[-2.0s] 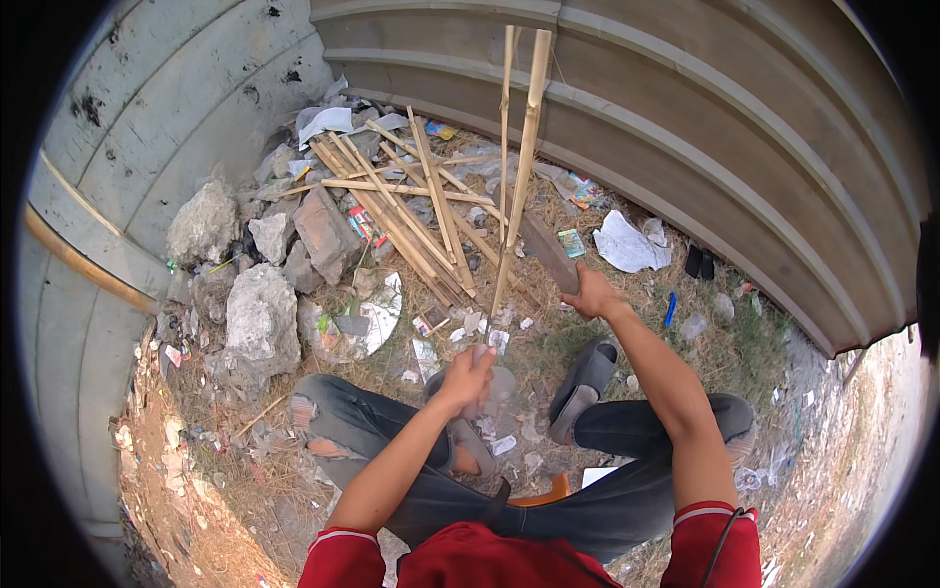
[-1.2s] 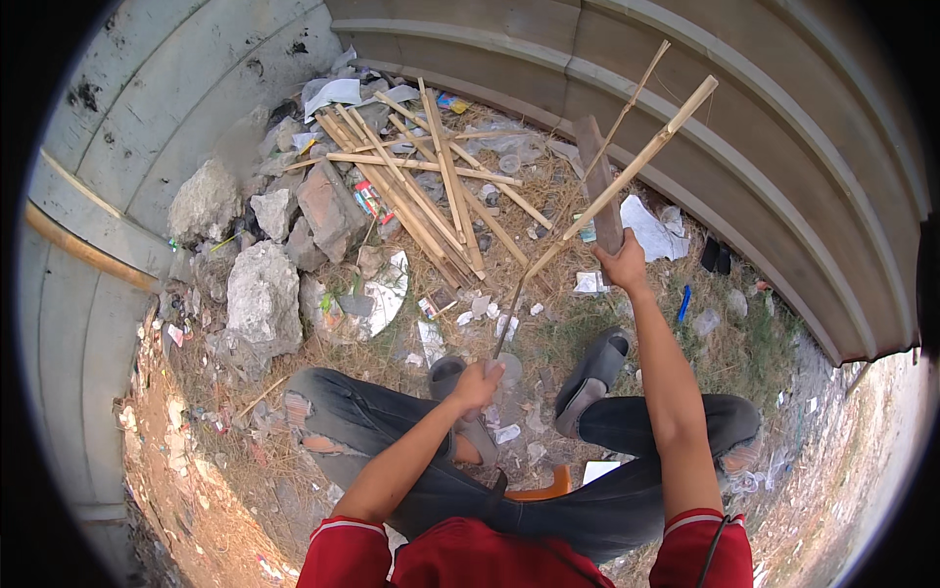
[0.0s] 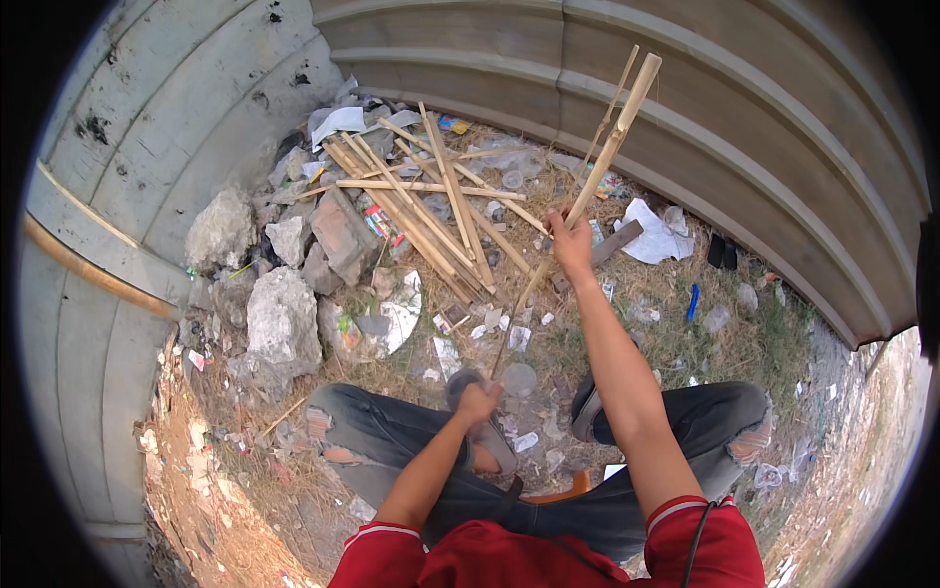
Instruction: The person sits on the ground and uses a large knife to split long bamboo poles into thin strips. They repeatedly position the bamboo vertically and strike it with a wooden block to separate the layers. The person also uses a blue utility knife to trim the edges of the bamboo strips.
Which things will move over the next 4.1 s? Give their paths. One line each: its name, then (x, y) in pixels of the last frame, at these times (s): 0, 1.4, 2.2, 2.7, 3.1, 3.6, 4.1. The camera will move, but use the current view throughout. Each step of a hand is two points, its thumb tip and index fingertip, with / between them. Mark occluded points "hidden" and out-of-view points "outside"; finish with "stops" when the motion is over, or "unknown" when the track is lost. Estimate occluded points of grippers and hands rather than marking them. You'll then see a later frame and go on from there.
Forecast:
large knife: (501, 354) (509, 357) (522, 351) (475, 325) (380, 327) (417, 358) (516, 303)
split bamboo pole: (590, 188) (614, 189) (637, 209) (722, 217) (578, 179) hidden hidden
left hand: (501, 383)/(489, 392) (516, 393)/(501, 403) (523, 381)/(506, 390) (485, 350)/(487, 370) (414, 368)/(425, 377) (411, 389)/(451, 388) (499, 378)/(487, 366)
right hand: (548, 212)/(556, 211) (587, 198)/(586, 201) (606, 216)/(604, 216) (742, 197)/(738, 190) (611, 170)/(612, 166) (425, 378)/(432, 379) (489, 319)/(503, 337)

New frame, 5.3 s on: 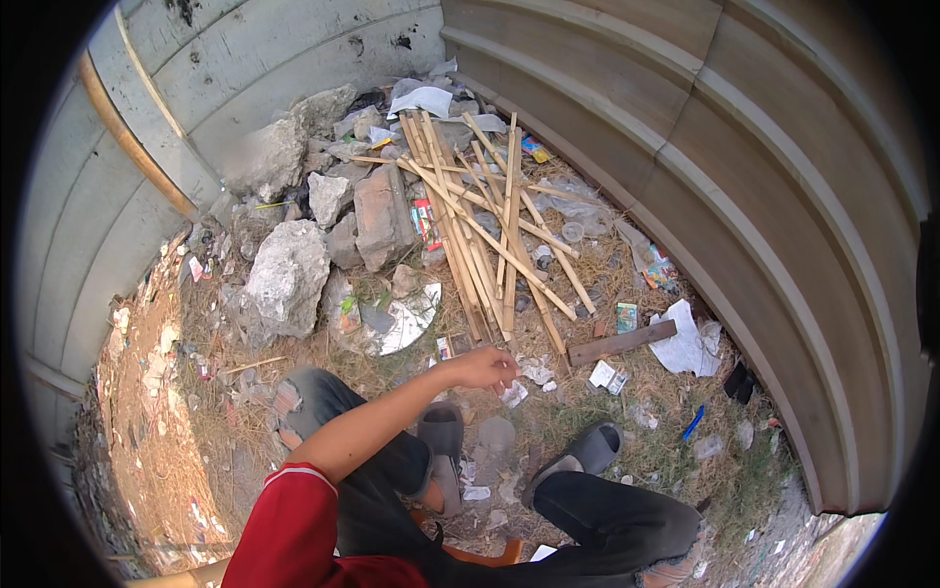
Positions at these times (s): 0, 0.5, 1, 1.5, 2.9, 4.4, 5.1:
thin bamboo strip: (488, 238) (488, 238) (484, 196) (499, 157) (586, 210) (449, 243) (605, 310)
blue utility knife: (692, 422) (694, 402) (722, 406) (828, 382) (723, 337) (791, 368) (781, 327)
left hand: (519, 374)/(514, 375) (527, 283)/(514, 287) (474, 250)/(475, 241) (485, 209)/(507, 204) (514, 352)/(538, 340) (423, 269)/(450, 284) (476, 368)/(539, 311)
right hand: (665, 510)/(677, 508) (674, 418)/(688, 412) (714, 426)/(719, 423) (798, 303)/(777, 287) (651, 339)/(648, 319) (697, 351)/(713, 330) (679, 289)/(705, 301)

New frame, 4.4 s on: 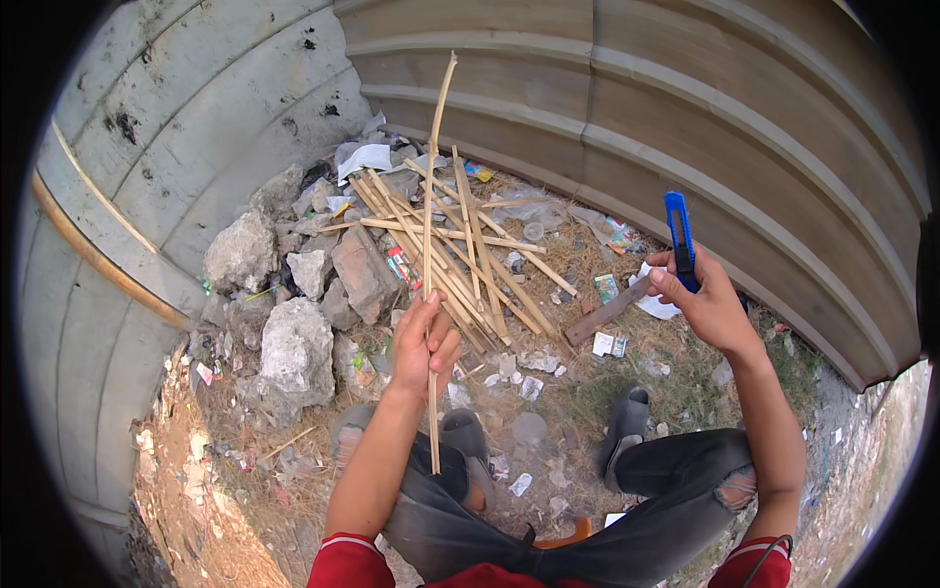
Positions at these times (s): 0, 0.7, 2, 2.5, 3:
thin bamboo strip: (429, 265) (559, 274) (553, 323) (555, 303) (566, 254)
blue utility knife: (681, 241) (668, 221) (623, 248) (614, 250) (643, 244)
left hand: (415, 295)/(440, 299) (480, 349)/(513, 292) (546, 373)/(548, 350) (527, 354)/(542, 330) (500, 336)/(510, 319)
right hand: (648, 277)/(659, 257) (616, 237)/(643, 238) (590, 274)/(596, 272) (587, 286)/(596, 265) (618, 281)/(626, 263)

